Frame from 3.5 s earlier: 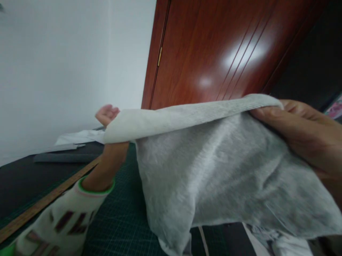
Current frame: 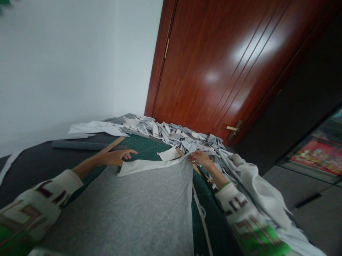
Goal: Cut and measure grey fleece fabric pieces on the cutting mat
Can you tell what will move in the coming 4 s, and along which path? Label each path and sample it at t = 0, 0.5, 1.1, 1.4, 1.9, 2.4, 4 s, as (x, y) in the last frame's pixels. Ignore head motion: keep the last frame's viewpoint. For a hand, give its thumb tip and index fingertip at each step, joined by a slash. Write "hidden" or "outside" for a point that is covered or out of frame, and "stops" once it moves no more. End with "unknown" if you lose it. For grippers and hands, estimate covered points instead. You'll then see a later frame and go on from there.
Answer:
grey fleece fabric piece: (136, 210) (137, 206) (132, 201) (131, 199) (131, 197) (130, 197) (137, 199)
left hand: (134, 159)/(136, 157) (130, 151)/(128, 151) (129, 156)/(128, 153) stops
right hand: (188, 152)/(188, 155) (183, 160)/(180, 159) (144, 166)/(147, 158) (147, 160)/(148, 153) (150, 157)/(150, 149) (136, 169)/(138, 158) (166, 169)/(167, 159)

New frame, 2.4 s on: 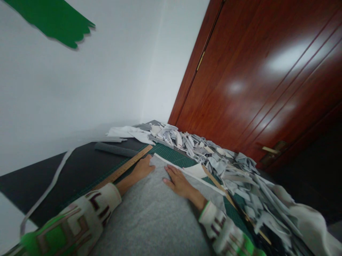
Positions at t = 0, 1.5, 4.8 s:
grey fleece fabric piece: (155, 212) (161, 216) (166, 220)
right hand: (163, 181)/(165, 168) (194, 187)/(193, 175) (233, 251)/(227, 250)

